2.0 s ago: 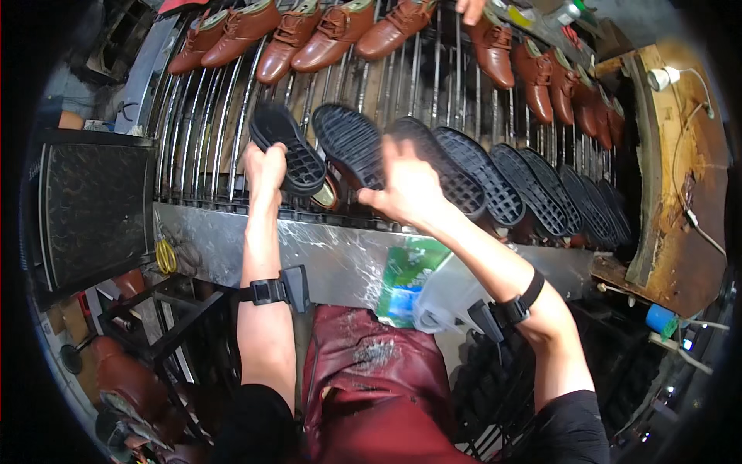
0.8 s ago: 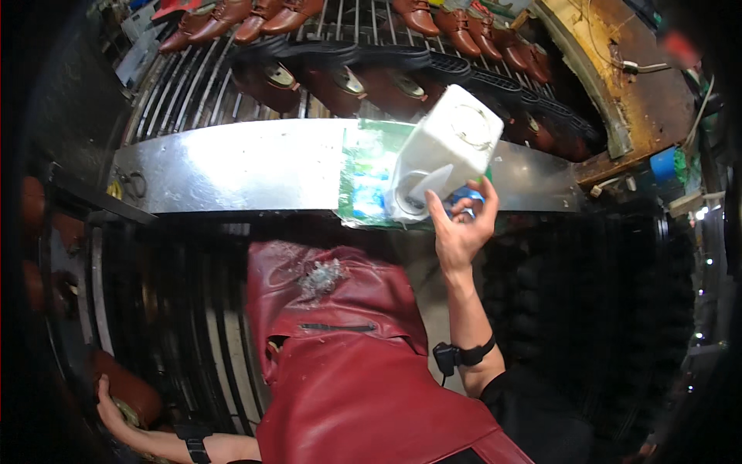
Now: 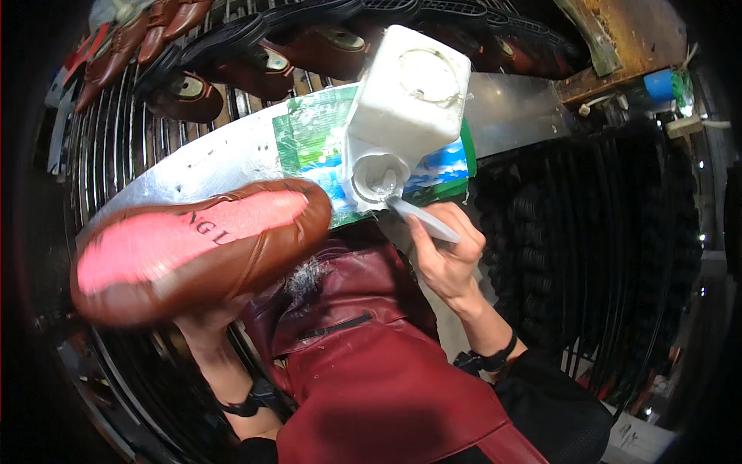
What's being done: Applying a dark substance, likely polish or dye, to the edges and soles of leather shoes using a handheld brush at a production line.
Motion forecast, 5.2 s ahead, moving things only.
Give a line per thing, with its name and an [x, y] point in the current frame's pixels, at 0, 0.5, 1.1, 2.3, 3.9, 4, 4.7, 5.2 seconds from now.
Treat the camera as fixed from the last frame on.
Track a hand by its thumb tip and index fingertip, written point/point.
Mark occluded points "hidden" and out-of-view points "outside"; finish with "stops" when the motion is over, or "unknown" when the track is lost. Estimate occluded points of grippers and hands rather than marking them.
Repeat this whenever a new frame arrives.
white brush with black bristles: [422, 219] [309, 222] [250, 166] [313, 338] [364, 180] [365, 187] [340, 303] [349, 344]
brown leather shoe: [199, 252] [240, 281] [238, 282] [242, 279] [289, 280] [288, 279] [251, 262] [241, 245]
left hand: [241, 302]/[189, 254] [242, 281]/[217, 278] [237, 285]/[224, 284] [228, 265]/[208, 241] [259, 320]/[250, 266] [257, 319]/[251, 265] [209, 269]/[222, 242] [201, 265]/[218, 244]
right hand: [414, 216]/[418, 211] [305, 224]/[303, 216] [241, 170]/[245, 169] [305, 349]/[296, 332] [389, 153]/[377, 169] [385, 165]/[375, 179] [335, 317]/[335, 309] [346, 353]/[312, 341]

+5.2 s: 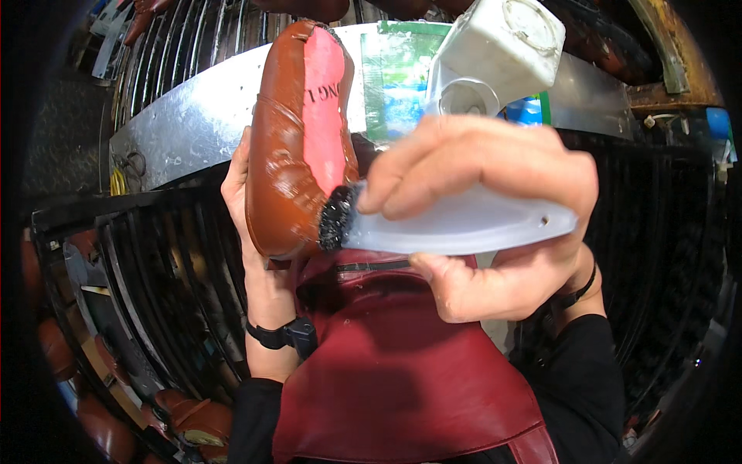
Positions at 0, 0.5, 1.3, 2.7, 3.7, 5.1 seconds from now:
white brush with black bristles: [446, 220] [383, 27] [441, 74] [450, 125] [367, 245] [378, 69]
brown leather shoe: [301, 142] [303, 135] [264, 4] stops
brown leather shoe: hidden hidden hidden [291, 183] [290, 183] [254, 54]
left hand: [251, 152]/[276, 132] [268, 137]/[273, 112] [222, 25]/[187, 51] [274, 189]/[256, 178] [283, 176]/[267, 156] [263, 114]/[233, 47]
right hand: [431, 242]/[402, 203] [392, 23]/[385, 34] [467, 65]/[446, 67] [467, 109]/[450, 116] [362, 256]/[353, 241] [374, 75]/[370, 60]

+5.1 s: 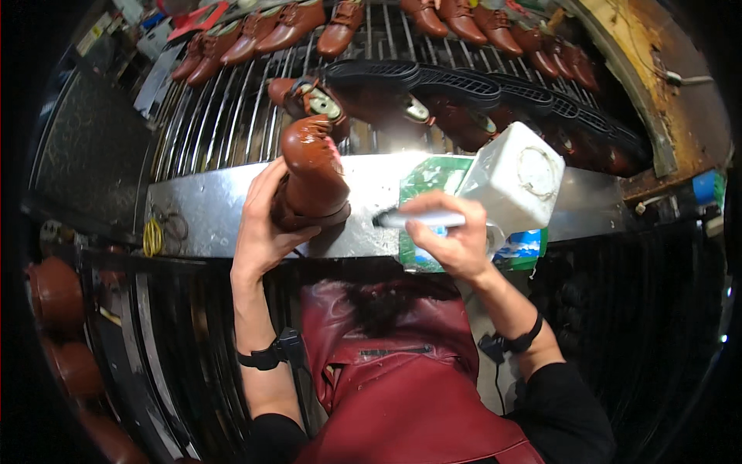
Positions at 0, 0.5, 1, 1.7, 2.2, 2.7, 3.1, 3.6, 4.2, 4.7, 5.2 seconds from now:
white brush with black bristles: [419, 219] [489, 247] [464, 253] [431, 335] [448, 324] [472, 271] [469, 228] [405, 198] [452, 227] [459, 228] [491, 253]
brown leather shoe: [313, 174] [333, 269] [361, 292] [347, 276] [334, 260] [317, 256] [336, 277] [318, 254] [280, 121] [292, 120] [292, 120]
brown leather shoe: hidden hidden hidden hidden hidden hidden hidden hidden hidden outside [226, 458]
left hand: [317, 230]/[296, 163] [316, 298]/[300, 260] [333, 317]/[331, 276] [313, 267]/[325, 250] [294, 245]/[327, 230] [361, 275]/[327, 232] [292, 288]/[311, 252] [277, 272]/[289, 237] [293, 91]/[260, 92] [207, 441]/[198, 445] [210, 456]/[190, 440]
right hand: [416, 224]/[413, 211] [492, 240]/[485, 243] [477, 243]/[465, 246] [426, 343]/[423, 333] [441, 337]/[432, 314] [456, 295]/[432, 236] [465, 227]/[460, 225] [394, 202]/[390, 197] [459, 224]/[452, 222] [483, 223]/[467, 214] [502, 250]/[499, 240]

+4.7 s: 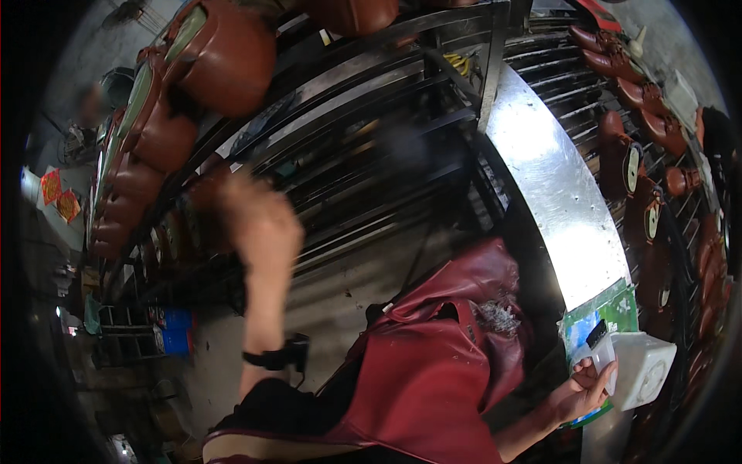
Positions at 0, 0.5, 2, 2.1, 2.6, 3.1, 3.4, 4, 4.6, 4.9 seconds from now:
white brush with black bristles: [603, 354] [593, 388] [606, 284] [603, 293] [518, 386] [577, 393] [635, 362] [596, 386] [617, 367] [586, 379]
brown leather shoe: [209, 203] [279, 224] [535, 280] [534, 281] [537, 286] [549, 293] [586, 267] [606, 214] [545, 315] [550, 302]
left hand: [283, 193]/[270, 182] [270, 202]/[278, 172] [527, 269]/[538, 265] [527, 269]/[539, 265] [537, 273]/[559, 261] [553, 270]/[586, 259] [583, 256]/[614, 241] [572, 225]/[595, 173] [521, 301]/[546, 270] [541, 282]/[557, 262]
right hand: [615, 369]/[612, 354] [598, 394]/[601, 388] [609, 277]/[603, 279] [605, 287]/[600, 287] [514, 388]/[528, 373] [565, 389]/[581, 375] [623, 366]/[641, 347] [602, 385]/[599, 382] [626, 377]/[617, 373] [588, 384]/[583, 377]

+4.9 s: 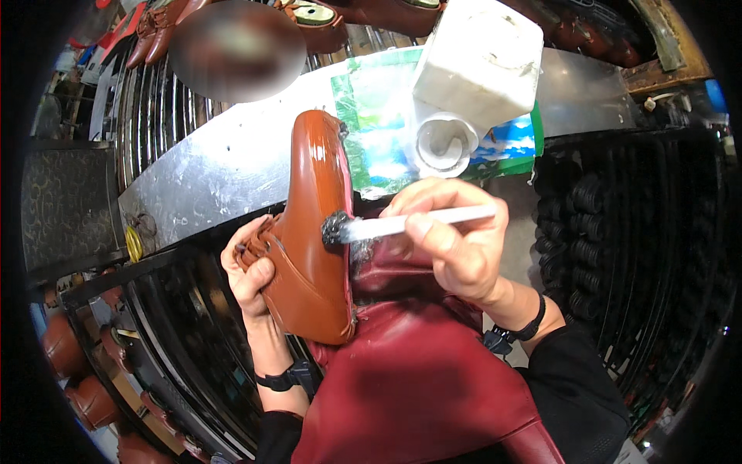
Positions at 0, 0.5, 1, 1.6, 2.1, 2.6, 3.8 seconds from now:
white brush with black bristles: [408, 222] [385, 279] [382, 259] [343, 166] [376, 140] [378, 143] [398, 192]
brown leather shoe: [307, 234] [289, 211] [263, 206] [216, 163] [192, 94] [216, 69] [216, 69]
left hand: [268, 265]/[266, 217] [242, 219]/[249, 193] [255, 213]/[252, 186] [174, 162]/[174, 149] [184, 76]/[162, 94] outside [285, 249]/[263, 238]
right hand: [415, 224]/[405, 223] [382, 292]/[379, 276] [390, 287]/[330, 249] [366, 146]/[351, 161] [395, 120]/[386, 129] [402, 124]/[385, 124] [413, 173]/[402, 181]

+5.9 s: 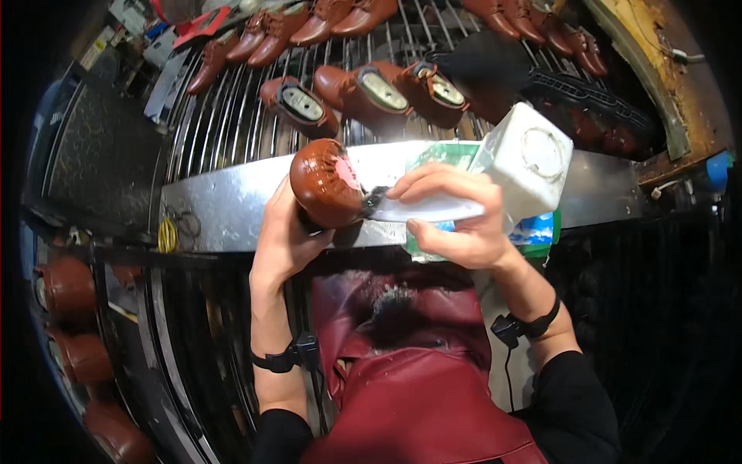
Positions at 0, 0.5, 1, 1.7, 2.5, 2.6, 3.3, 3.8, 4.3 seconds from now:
white brush with black bristles: [422, 206] [495, 228] [467, 219] [428, 303] [492, 250] [496, 244] [438, 214] [417, 199] [442, 204]
brown leather shoe: [329, 186] [335, 239] [369, 277] [350, 261] [347, 236] [348, 236] [346, 224] [256, 137] [257, 110]
left hand: [330, 221]/[325, 170] [306, 259]/[297, 232] [334, 301]/[331, 264] [310, 251]/[319, 237] [386, 215]/[369, 172] [388, 212]/[370, 170] [363, 238]/[357, 216] [228, 118]/[229, 117] [270, 122]/[247, 139]
right hand: [420, 225]/[413, 202] [493, 222]/[492, 223] [487, 207]/[472, 214] [419, 316]/[419, 306] [456, 267]/[460, 217] [457, 263]/[461, 212] [447, 218]/[434, 200] [416, 205]/[414, 187] [462, 199]/[452, 189]

